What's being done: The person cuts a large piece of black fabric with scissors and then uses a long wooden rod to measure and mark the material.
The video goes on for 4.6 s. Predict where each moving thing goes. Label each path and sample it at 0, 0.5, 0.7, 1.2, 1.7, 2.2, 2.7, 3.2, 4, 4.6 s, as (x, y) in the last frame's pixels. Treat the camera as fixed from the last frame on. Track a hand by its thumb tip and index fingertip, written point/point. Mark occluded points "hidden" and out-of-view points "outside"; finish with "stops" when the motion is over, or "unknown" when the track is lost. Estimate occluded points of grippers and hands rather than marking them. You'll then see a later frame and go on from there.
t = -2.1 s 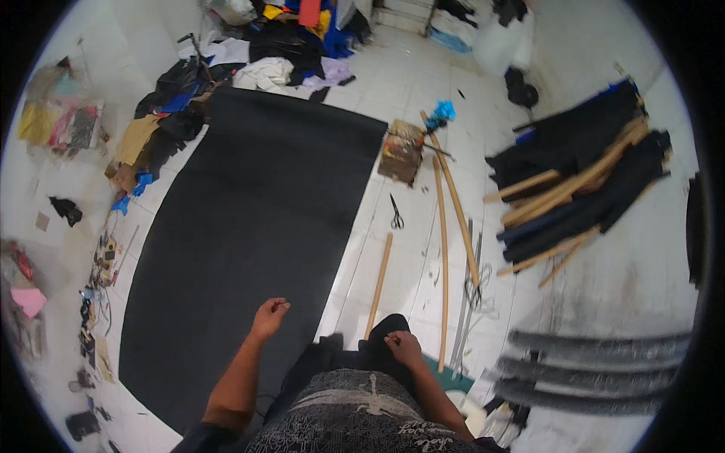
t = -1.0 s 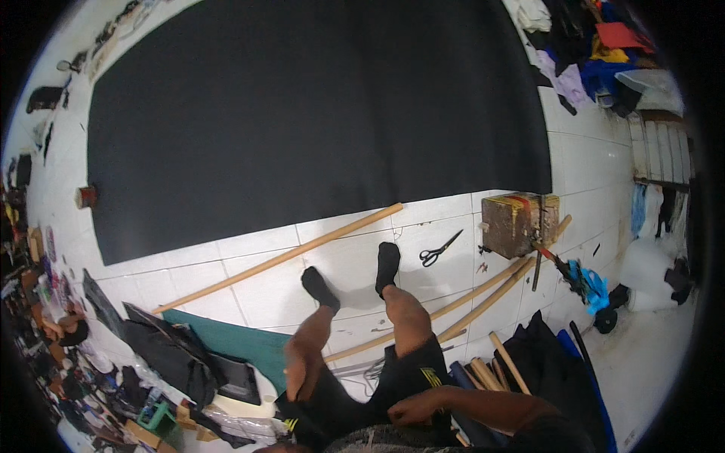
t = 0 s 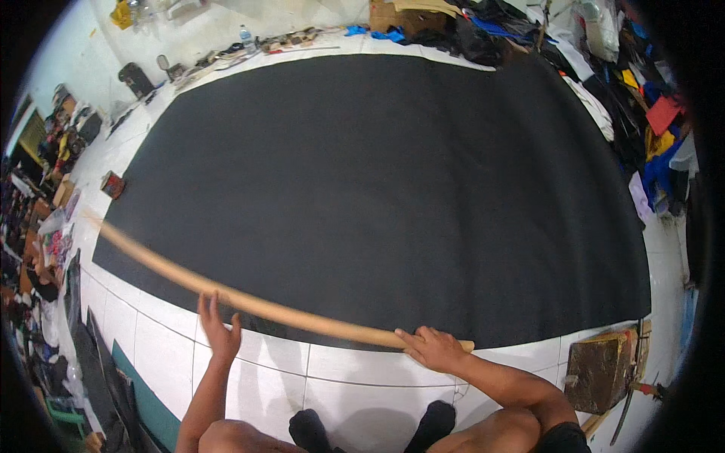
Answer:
long brown cardboard tube: (261, 307) (338, 183) (416, 167) (439, 177) (212, 252) (200, 346) (242, 369) stops
black-handled scissors: (512, 414) (512, 414) (512, 414) (512, 414) (512, 414) (512, 414) (512, 414) (513, 406) (482, 402) (458, 390)
left hand: (234, 320)/(218, 297) (270, 328)/(246, 305) (271, 329)/(245, 308) (276, 333)/(247, 314) (263, 335)/(243, 320) (247, 345)/(236, 350) (215, 322)/(198, 308) (402, 358)/(411, 334) (442, 355)/(446, 343) (444, 355)/(448, 345)
right hand: (407, 354)/(395, 335) (435, 292)/(435, 270) (470, 286)/(475, 266) (471, 280)/(478, 258) (336, 305)/(322, 286) (354, 382)/(331, 366) (446, 353)/(453, 326) (492, 400)/(503, 396) (463, 423)/(462, 425) (448, 411)/(447, 418)

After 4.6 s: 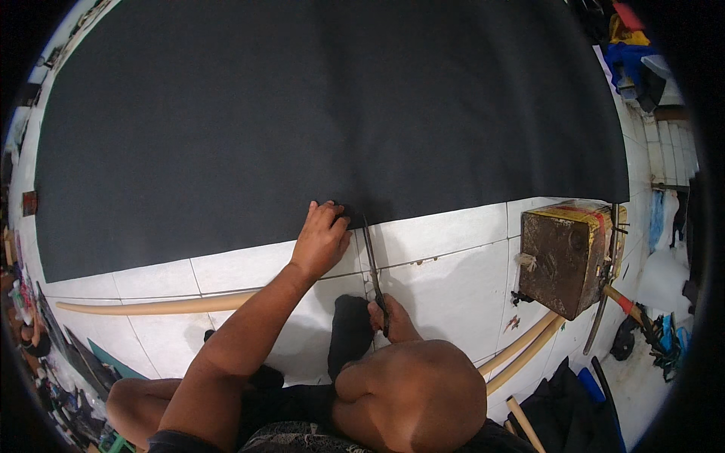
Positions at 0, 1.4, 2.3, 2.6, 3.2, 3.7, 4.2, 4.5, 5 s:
black-handled scissors: (375, 277) (361, 244) (348, 151) (342, 132) (336, 82) (322, 17) (320, 10) outside outside
large black fabric sheet: (328, 108) (328, 108) (334, 77) (327, 71) (326, 57) (322, 55) (325, 106) stops
left hand: (344, 234)/(346, 220) (344, 238)/(348, 231) (337, 253)/(347, 229) (338, 257)/(346, 231) (358, 264)/(358, 227) (358, 264)/(361, 228) (302, 76)/(284, 55) (306, 81)/(288, 58) (307, 100)/(287, 79)
right hand: (369, 304)/(373, 312) (352, 275)/(361, 284) (335, 178)/(346, 203) (329, 156)/(340, 182) (323, 114)/(334, 141) (307, 39)/(318, 60) (309, 36)/(316, 60) (306, 3)/(315, 21) outside

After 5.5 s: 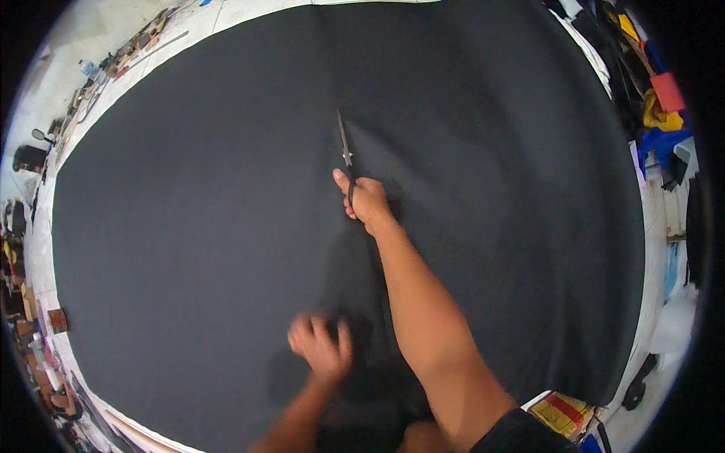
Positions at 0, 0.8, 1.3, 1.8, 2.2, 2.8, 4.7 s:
black-handled scissors: (347, 156) (335, 80) (326, 40) (319, 17) (408, 114) (459, 281) outside
large black fabric sheet: (357, 215) (357, 215) (357, 215) (357, 215) (357, 215) (357, 215) (508, 298)
left hand: (344, 317)/(326, 307) (320, 174)/(295, 150) (322, 184)/(297, 160) (325, 191)/(300, 168) (322, 185)/(296, 162) (306, 163)/(284, 146) outside
right hand: (333, 173)/(346, 197) (325, 101)/(336, 124) (316, 52)/(326, 71) (311, 26)/(320, 38) (393, 148)/(405, 155) (438, 306)/(469, 296) (437, 424)/(445, 415)

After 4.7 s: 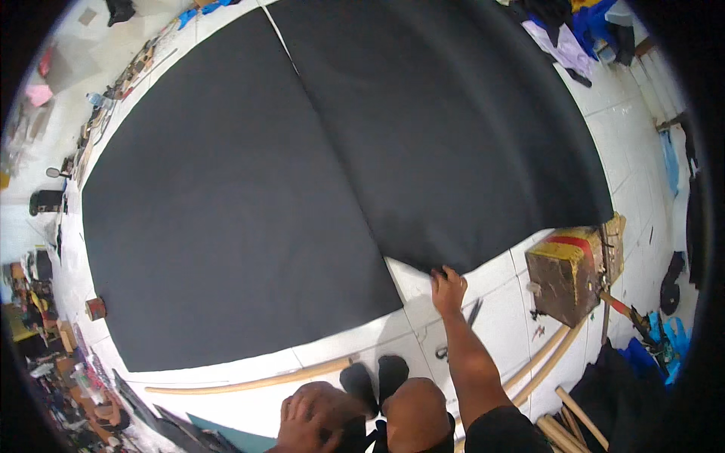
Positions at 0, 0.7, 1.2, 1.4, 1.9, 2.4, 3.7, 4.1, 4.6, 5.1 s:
large black fabric sheet: (442, 136) (435, 95) (425, 61) (439, 56) (425, 63) (389, 68) (122, 223) (115, 219) (96, 221) (87, 252)
left hand: (337, 430)/(330, 399) (463, 48)/(436, 69) (530, 7)/(521, 12) outside outside (92, 130)/(126, 167) (25, 228)/(30, 228) (16, 197)/(22, 198) (19, 218)/(24, 215) (14, 247)/(18, 244)
right hand: (430, 278)/(437, 270) (603, 247)/(587, 244) (570, 46)/(578, 58) unknown

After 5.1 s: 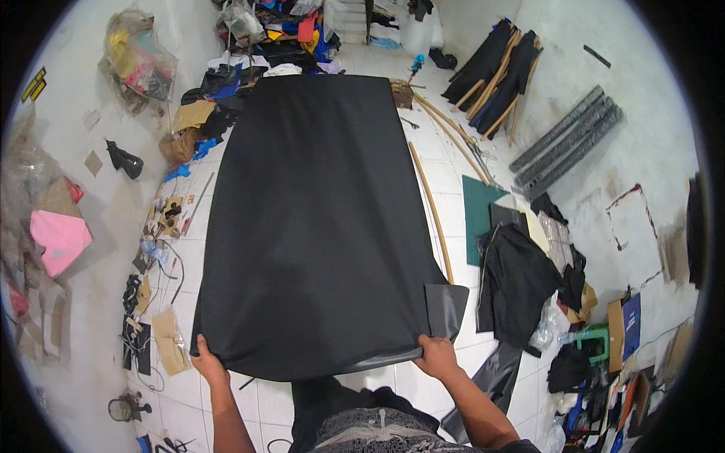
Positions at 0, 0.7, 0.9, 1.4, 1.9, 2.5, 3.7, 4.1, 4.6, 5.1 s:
large black fabric sheet: (321, 221) (340, 267) (336, 278) (332, 279) (329, 283) (331, 304) (347, 293) (359, 288) (364, 302) (361, 305)
red cement-filled can: (361, 347) (361, 347) (361, 347) (361, 347) (361, 347) (359, 355) (354, 377) stops
left hand: (198, 335)/(202, 331) (256, 375)/(258, 375) (275, 359)/(277, 360) (285, 339)/(288, 343) (276, 339)/(283, 346) (280, 341)/(281, 344) (277, 352)/(276, 358) stops
right hand: (416, 358)/(423, 348) (423, 380)/(426, 371) (415, 359)/(418, 350) (407, 341)/(410, 332) (385, 346)/(391, 338) (358, 360)/(364, 356) (368, 361)/(373, 363) (438, 353)/(439, 354) (451, 345)/(452, 345) (446, 345)/(447, 345)

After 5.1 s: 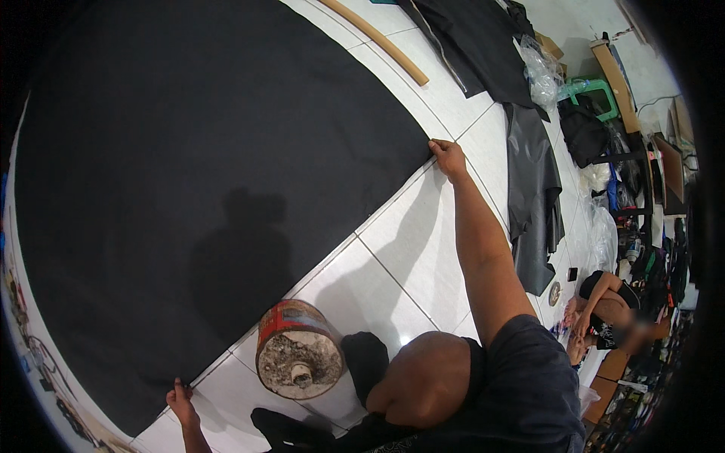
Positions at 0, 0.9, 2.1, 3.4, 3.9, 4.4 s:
large black fabric sheet: (198, 170) (178, 233) (111, 89) stops
red cement-filled can: (298, 352) (298, 352) (288, 367) (214, 238) hidden hidden
left hand: (176, 378)/(180, 396) (160, 399)/(167, 401) (205, 368)/(183, 346) outside unknown
right hand: (430, 142)/(430, 143) (442, 133)/(442, 134) (322, 366)/(316, 348) (563, 303)/(558, 291) (572, 81)/(574, 98) outside

